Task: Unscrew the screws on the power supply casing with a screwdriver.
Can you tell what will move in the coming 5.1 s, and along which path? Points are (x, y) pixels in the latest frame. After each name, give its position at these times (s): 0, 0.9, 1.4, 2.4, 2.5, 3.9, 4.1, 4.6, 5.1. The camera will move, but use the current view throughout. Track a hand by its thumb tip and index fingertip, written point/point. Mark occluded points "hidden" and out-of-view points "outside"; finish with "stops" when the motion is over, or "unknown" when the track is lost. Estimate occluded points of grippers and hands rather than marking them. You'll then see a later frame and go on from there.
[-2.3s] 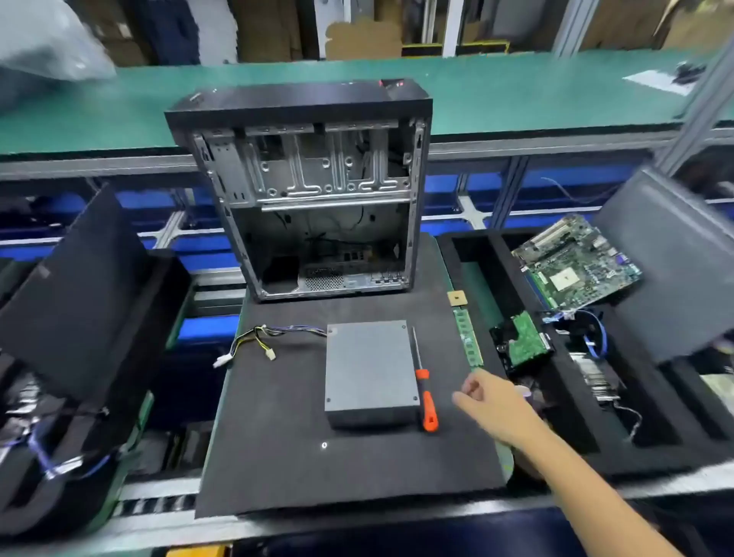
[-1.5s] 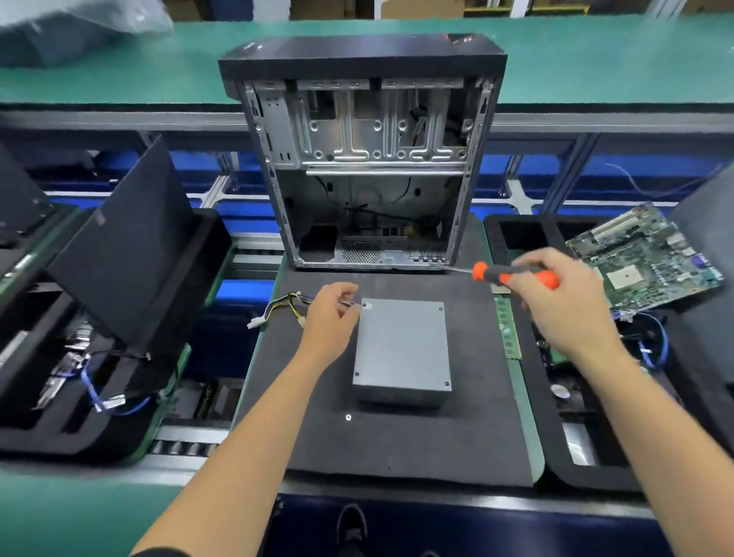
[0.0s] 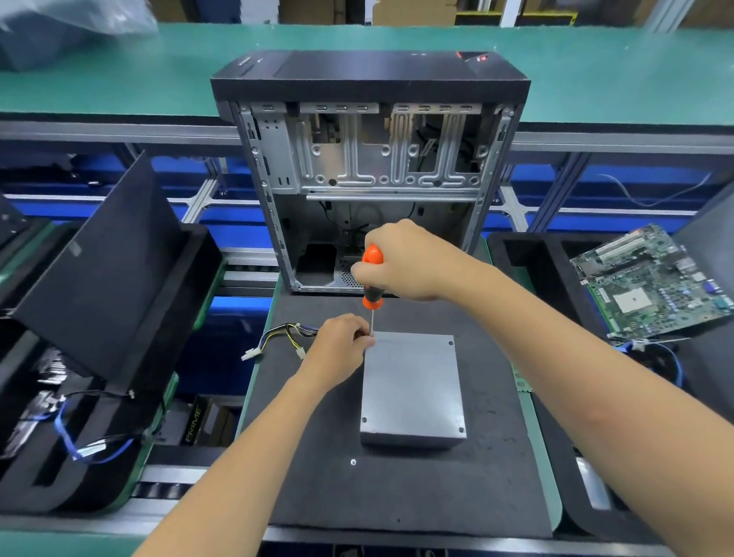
right hand: (359, 270)/(387, 271) (351, 291)/(360, 290) (361, 289)/(363, 288) (354, 251)/(369, 260) (347, 265)/(354, 263) (363, 288)/(359, 274) (342, 245)/(380, 263) (367, 284)/(362, 271) (369, 283)/(364, 269)

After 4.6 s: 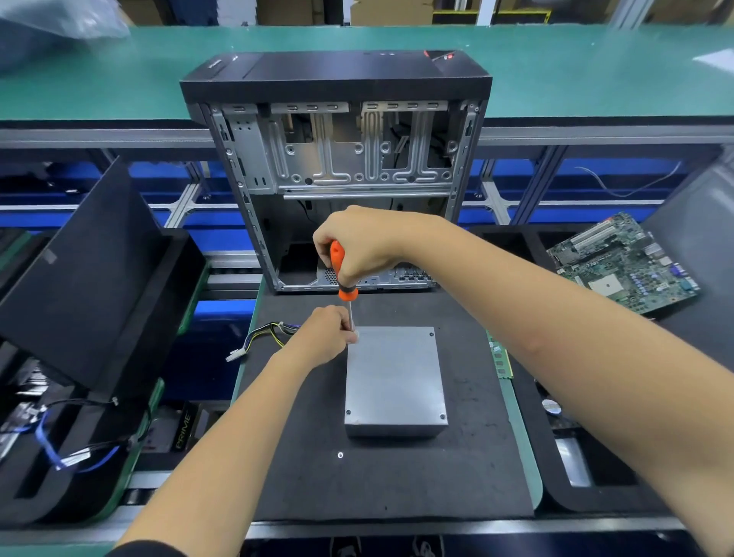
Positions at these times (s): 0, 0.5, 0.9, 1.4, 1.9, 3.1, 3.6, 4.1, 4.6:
right hand: (343, 279)/(338, 266) (345, 278)/(339, 265) (350, 277)/(335, 263) (344, 275)/(332, 258) (355, 276)/(340, 259) (340, 270)/(341, 274) (330, 274)/(345, 270) (328, 269)/(350, 269) (317, 255)/(355, 260)

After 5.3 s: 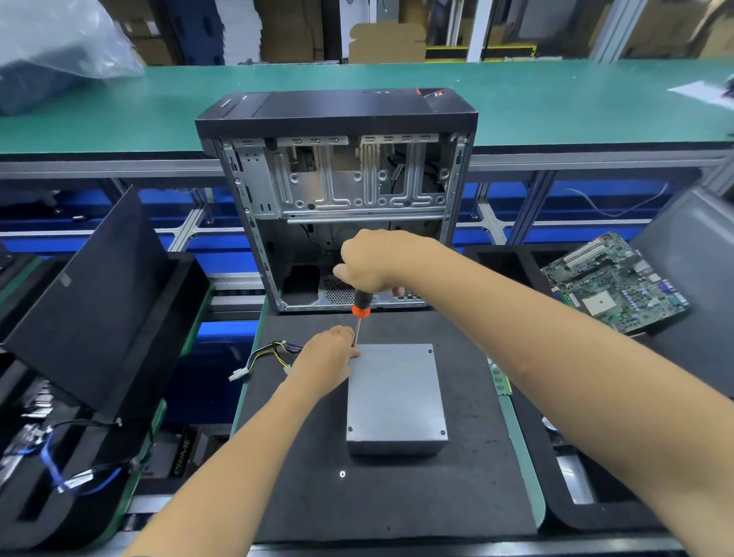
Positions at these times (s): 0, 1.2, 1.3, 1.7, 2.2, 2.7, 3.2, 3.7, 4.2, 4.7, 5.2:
orange and black screwdriver: (362, 306) (351, 313) (354, 311) (370, 302) (317, 284) (319, 314) (315, 320) (364, 290) (437, 307) (443, 308) (444, 308)
left hand: (353, 344)/(349, 343) (354, 347)/(348, 355) (353, 348)/(347, 355) (341, 347)/(350, 351) (266, 379)/(270, 383) (265, 379)/(269, 380) (269, 387)/(273, 377) (319, 318)/(307, 291) (414, 347)/(418, 349) (428, 345)/(429, 346) (430, 345)/(429, 348)
right hand: (342, 265)/(365, 275) (349, 296)/(339, 294) (345, 293)/(346, 289) (366, 283)/(370, 276) (328, 267)/(327, 270) (324, 318)/(325, 321) (330, 323)/(331, 330) (364, 290)/(367, 279) (434, 297)/(452, 289) (436, 296)/(454, 284) (435, 295)/(448, 288)

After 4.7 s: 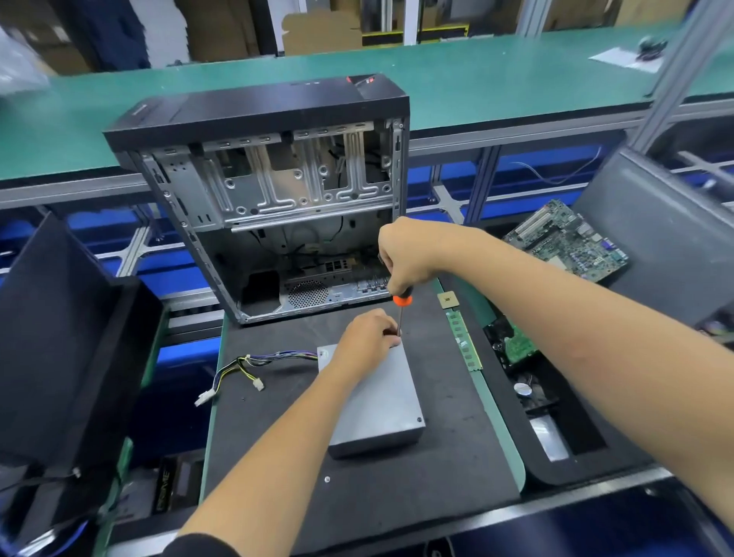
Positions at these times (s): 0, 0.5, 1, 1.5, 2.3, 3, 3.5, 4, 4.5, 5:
right hand: (394, 286)/(409, 272) (393, 286)/(405, 277) (397, 292)/(393, 285) (396, 278)/(411, 270) (395, 256)/(417, 265) (369, 297)/(394, 284) (400, 280)/(389, 279) (394, 278)/(380, 275) (362, 266)/(403, 269) (389, 279)/(389, 268)

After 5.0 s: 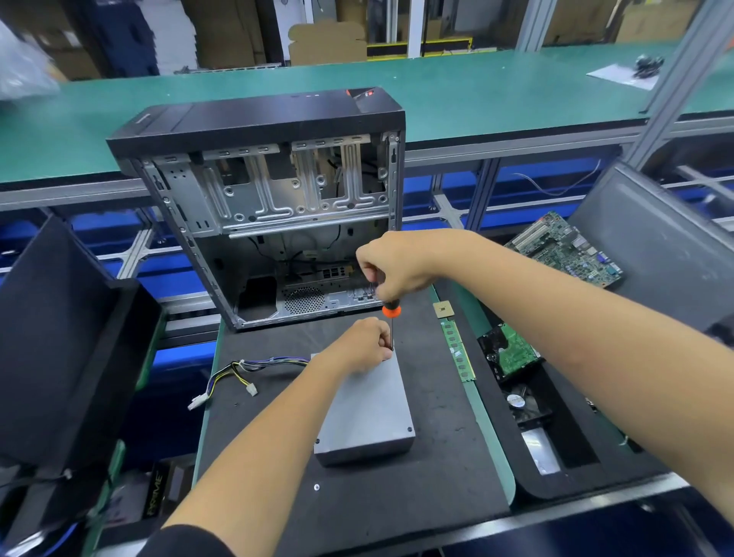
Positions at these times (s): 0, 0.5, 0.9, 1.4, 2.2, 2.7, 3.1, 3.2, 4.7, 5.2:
orange and black screwdriver: (391, 307) (397, 305) (392, 305) (397, 303) (401, 304) (403, 305) (402, 304) (404, 302) stops
right hand: (381, 288)/(382, 277) (370, 288)/(398, 279) (396, 296)/(383, 284) (378, 288)/(390, 277) (381, 283)/(395, 275) (380, 280)/(404, 279) (388, 281)/(400, 278) (406, 290)/(394, 279) (395, 271)/(404, 272) (387, 260)/(400, 263)

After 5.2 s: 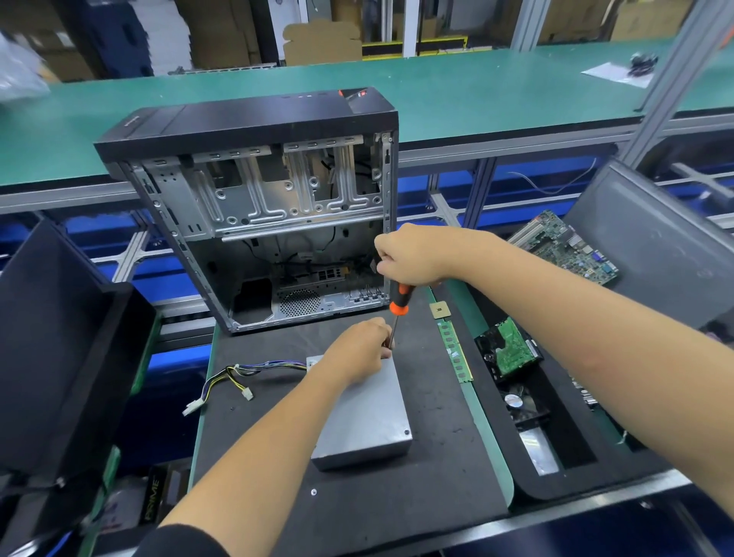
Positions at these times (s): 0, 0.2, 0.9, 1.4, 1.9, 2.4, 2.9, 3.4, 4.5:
orange and black screwdriver: (400, 302) (393, 300) (398, 303) (397, 303) (402, 296) (329, 322) (254, 349) (267, 344) (300, 385)
left hand: (384, 346)/(385, 347) (384, 349)/(383, 347) (385, 349)/(387, 348) (389, 347)/(382, 349) (378, 339)/(378, 340) (260, 337)/(256, 336) (204, 420)/(213, 417) (222, 413)/(226, 412) (311, 418)/(313, 418)
right hand: (381, 262)/(394, 266) (395, 285)/(383, 272) (373, 268)/(399, 275) (393, 275)/(394, 280) (394, 272)/(406, 275) (331, 323)/(359, 321) (254, 354)/(272, 344) (267, 349)/(287, 340) (288, 366)/(300, 363)

